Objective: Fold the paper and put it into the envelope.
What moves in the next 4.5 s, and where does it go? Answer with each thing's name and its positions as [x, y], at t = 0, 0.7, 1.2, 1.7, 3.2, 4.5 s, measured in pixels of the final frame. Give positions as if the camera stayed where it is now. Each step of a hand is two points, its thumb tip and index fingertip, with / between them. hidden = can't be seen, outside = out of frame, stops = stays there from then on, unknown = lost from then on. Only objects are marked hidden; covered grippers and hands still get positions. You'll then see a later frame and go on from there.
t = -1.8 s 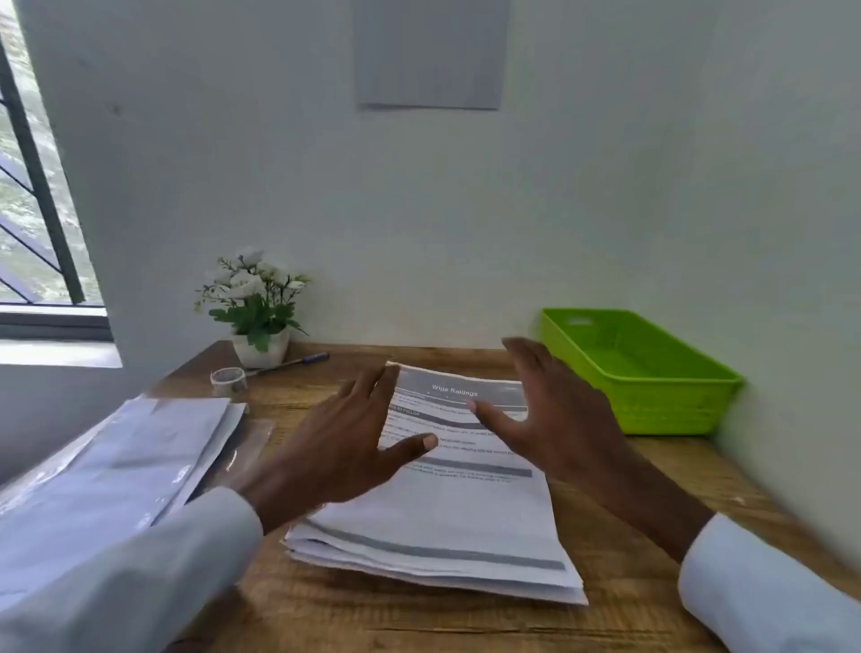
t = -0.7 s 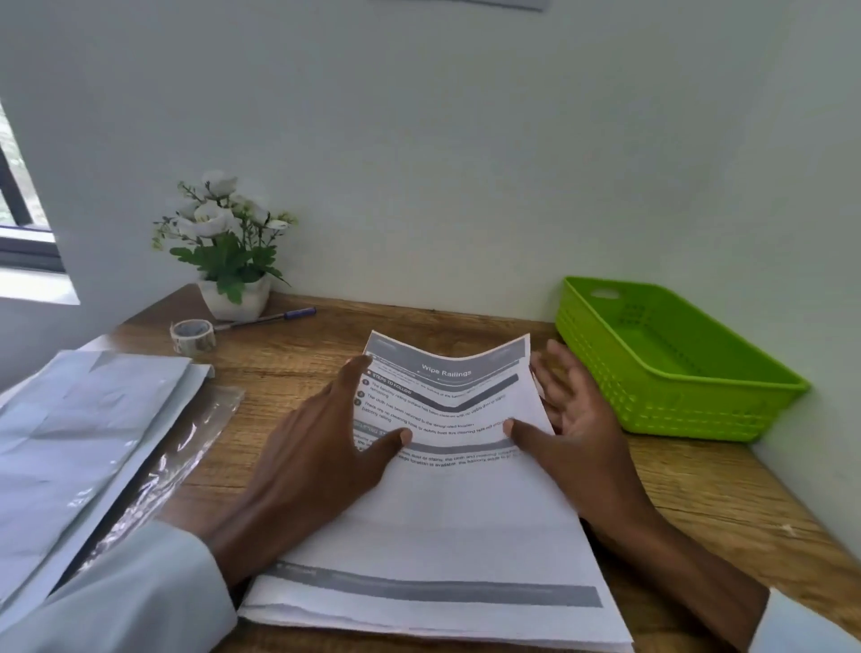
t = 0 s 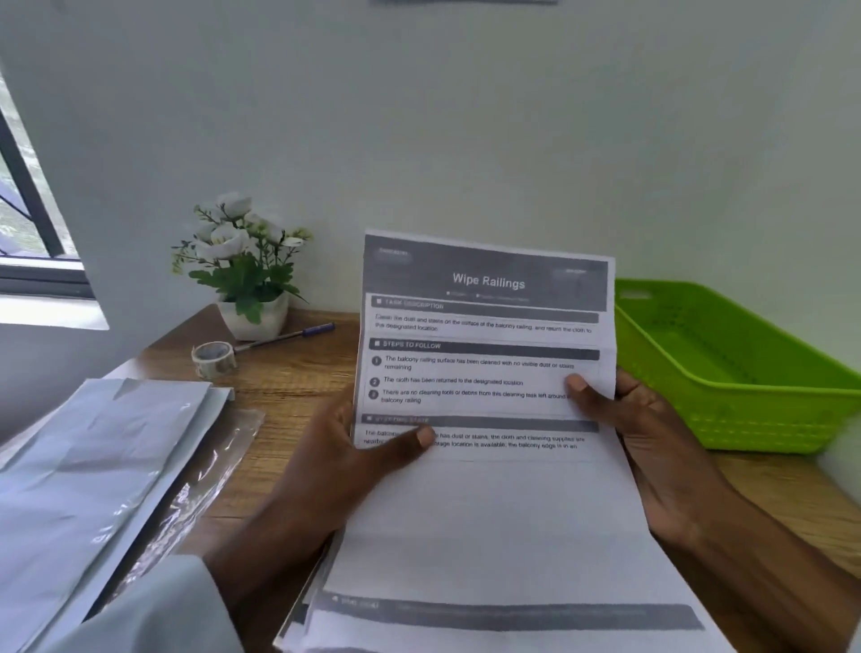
Wipe Railings printed sheet: [491, 451] [491, 477] [486, 469] [481, 433] [474, 493] [240, 473]
left hand: [426, 440]/[422, 399] [368, 403]/[387, 398] [407, 427]/[391, 359] [425, 443]/[433, 408] [448, 453]/[446, 442] [429, 406]/[410, 358]
right hand: [567, 389]/[548, 354] [563, 429]/[557, 422] [587, 381]/[548, 362] [549, 437]/[525, 401] [481, 460]/[492, 458] [457, 411]/[470, 381]

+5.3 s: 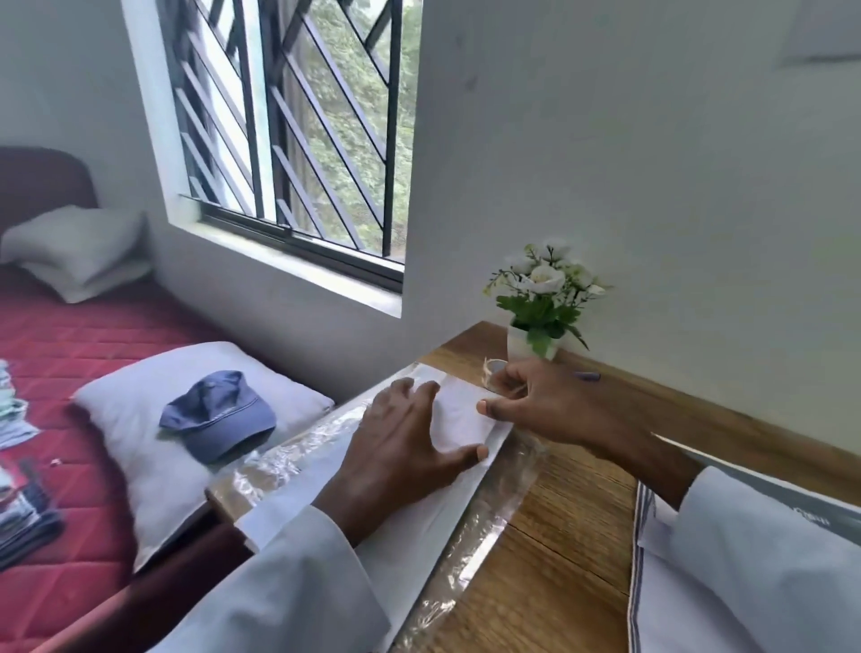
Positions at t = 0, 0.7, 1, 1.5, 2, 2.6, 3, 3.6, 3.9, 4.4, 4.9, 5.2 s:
Wipe Railings printed sheet: [662, 528] [662, 528] [662, 528] [662, 528] [662, 528] [662, 528] outside outside outside outside outside outside
white envelope: [410, 505] [418, 478] [439, 475] [606, 397] [742, 416] [742, 435] [717, 419] [708, 427] [714, 412] [719, 407] [781, 468] [770, 453]
left hand: [489, 448]/[440, 378] [448, 398]/[433, 344] [455, 370]/[478, 343] [658, 329]/[697, 319] [775, 524]/[786, 349] [740, 527]/[713, 362] [716, 507]/[691, 356] [710, 516]/[690, 365] [713, 515]/[695, 342] [717, 502]/[686, 334] [764, 572]/[794, 399] [746, 547]/[772, 379]
right hand: [478, 405]/[491, 391] [485, 399]/[492, 368] [520, 381]/[528, 355] [715, 383]/[693, 365] outside/[839, 407] outside/[840, 420] [808, 596]/[796, 474] [841, 612]/[835, 561] outside outside outside outside

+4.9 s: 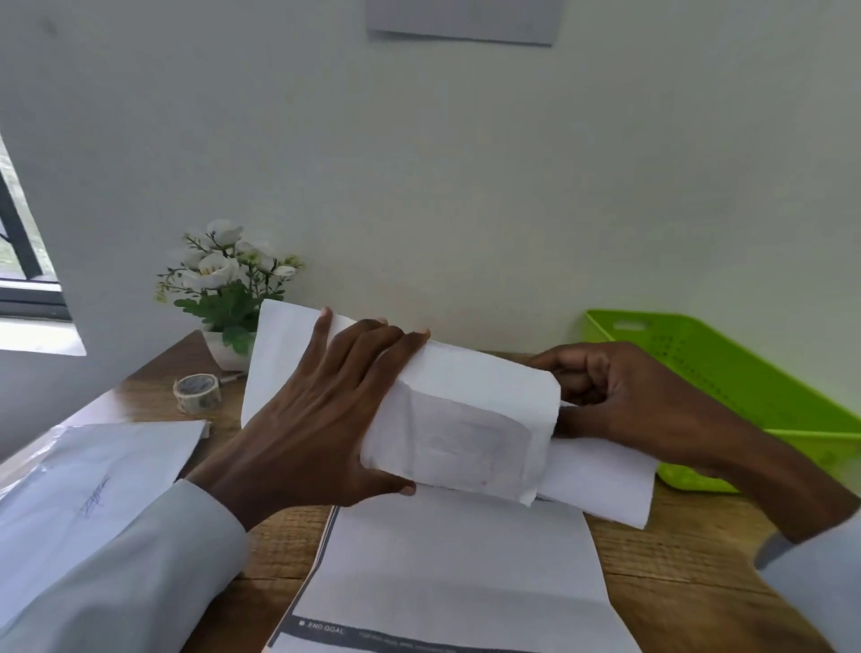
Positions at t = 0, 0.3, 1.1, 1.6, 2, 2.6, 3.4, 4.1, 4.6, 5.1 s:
Wipe Railings printed sheet: [592, 471] [568, 440] [532, 410] hidden hidden hidden hidden hidden hidden hidden
white envelope: [404, 404] [394, 394] [383, 392] [409, 405] [415, 400] [493, 319] [476, 384] [484, 380] [497, 331] [485, 436]
left hand: [419, 493]/[416, 337] [408, 478]/[398, 325] [428, 469]/[394, 312] [448, 491]/[421, 319] [461, 484]/[418, 307] [436, 378]/[371, 258] [434, 386]/[439, 385] [432, 382]/[437, 361] [419, 312]/[418, 309] [383, 355]/[389, 349]
right hand: [530, 423]/[505, 373] [566, 423]/[553, 402] [536, 417]/[520, 401] [545, 439]/[517, 460] [513, 371]/[514, 388] [547, 341]/[559, 332] [526, 400]/[531, 354] [526, 380]/[529, 368] [538, 259]/[547, 260] [379, 335]/[387, 335]

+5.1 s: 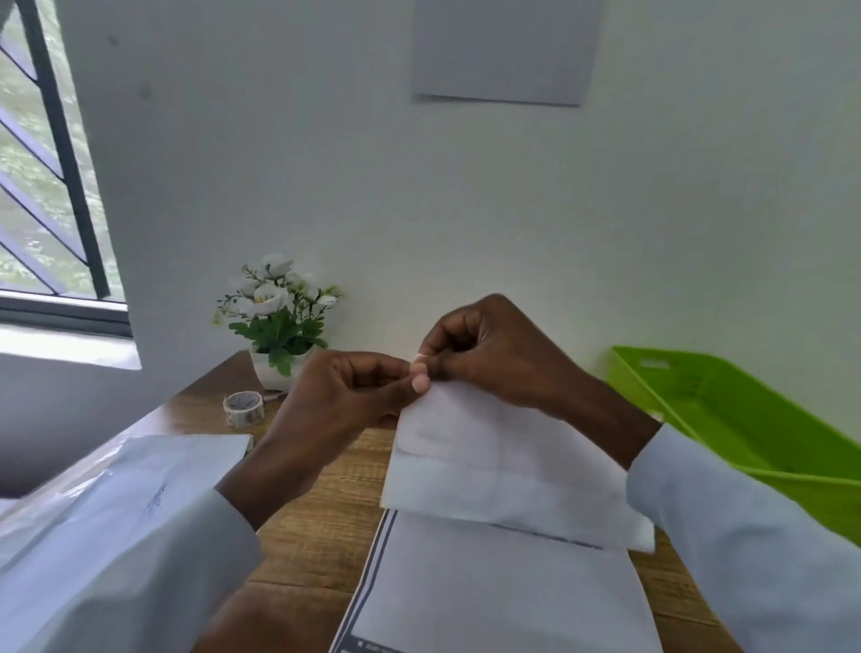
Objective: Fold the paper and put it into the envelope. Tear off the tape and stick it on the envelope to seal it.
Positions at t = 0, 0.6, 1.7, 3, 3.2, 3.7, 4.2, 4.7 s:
white envelope: [511, 464] [453, 476] [480, 481] [365, 451] stops
left hand: [421, 383]/[425, 377] [394, 428]/[386, 428] [394, 460]/[389, 459] [234, 407]/[222, 373] [244, 411]/[236, 384] [230, 417]/[236, 407] [233, 418]/[238, 414] [231, 418]/[233, 421]
right hand: [417, 364]/[423, 364] [384, 385]/[394, 389] [381, 421]/[388, 426] [261, 416]/[254, 393] [255, 418]/[252, 393] [258, 411]/[260, 398] stops

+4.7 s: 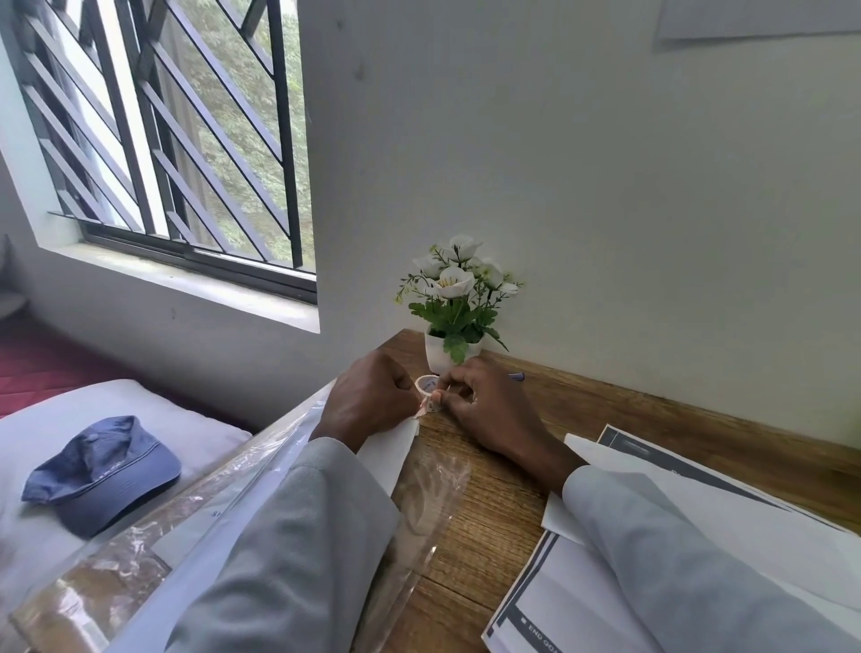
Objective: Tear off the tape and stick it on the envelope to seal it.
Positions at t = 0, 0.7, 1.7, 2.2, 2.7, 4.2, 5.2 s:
white envelope: [713, 518] [713, 518] [819, 595] [760, 576] [729, 586] [714, 586] [714, 585]
tape piece with orange print: [429, 403] [492, 334] outside outside [844, 554] [834, 558] [842, 554]
left hand: [411, 398]/[411, 401] [470, 352]/[481, 340] [763, 523]/[758, 502] [856, 578]/[835, 520] [855, 599]/[811, 527] [859, 601]/[813, 530] [815, 552]/[786, 523]
right hand: [435, 390]/[434, 386] [518, 324]/[511, 322] outside outside outside/[839, 502] outside/[831, 568] [832, 570]/[834, 539]

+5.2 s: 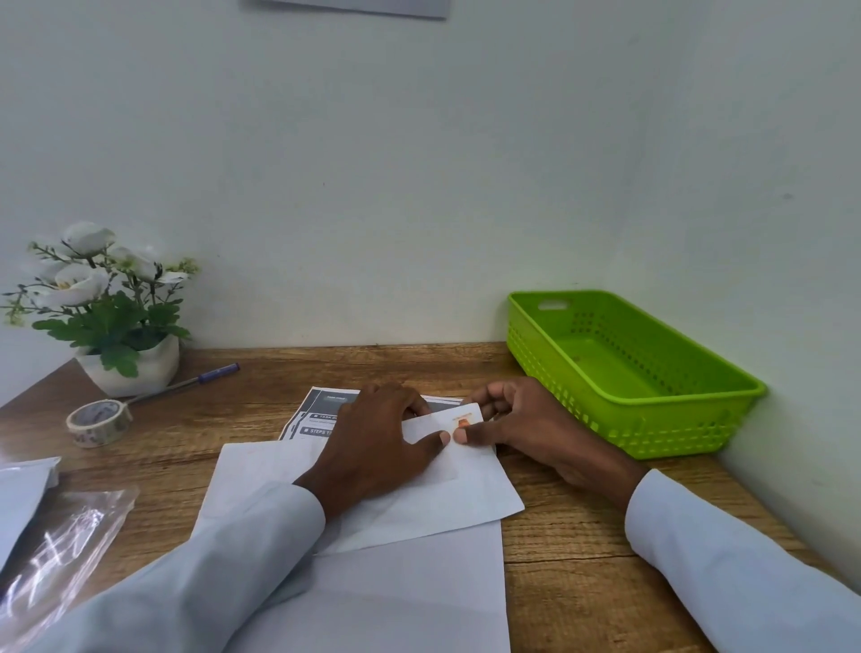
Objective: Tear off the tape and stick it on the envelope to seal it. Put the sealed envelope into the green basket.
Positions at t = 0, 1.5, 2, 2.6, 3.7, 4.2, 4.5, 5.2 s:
white envelope: [363, 495] [305, 396] [576, 249] [618, 326] [603, 371] stops
tape piece with orange print: [464, 424] [434, 253] [505, 95] [551, 261] hidden [542, 310] stops
Store Kitchen Cloth printed sheet: [397, 579] [397, 579] [397, 579] [397, 579] [397, 579] [337, 566] [347, 540] [348, 511]
left hand: [448, 431]/[429, 418] [386, 249]/[385, 275] [481, 162]/[486, 168] [557, 305]/[553, 296] [486, 334]/[491, 333] [307, 454]/[274, 452] [321, 472]/[323, 453] [291, 427]/[270, 374]
right hand: [457, 439]/[462, 415] [464, 374]/[466, 371] [613, 208]/[599, 217] [648, 310]/[647, 305] [519, 330]/[532, 334] [452, 449]/[475, 441] [422, 440]/[448, 413] [457, 413]/[461, 372]

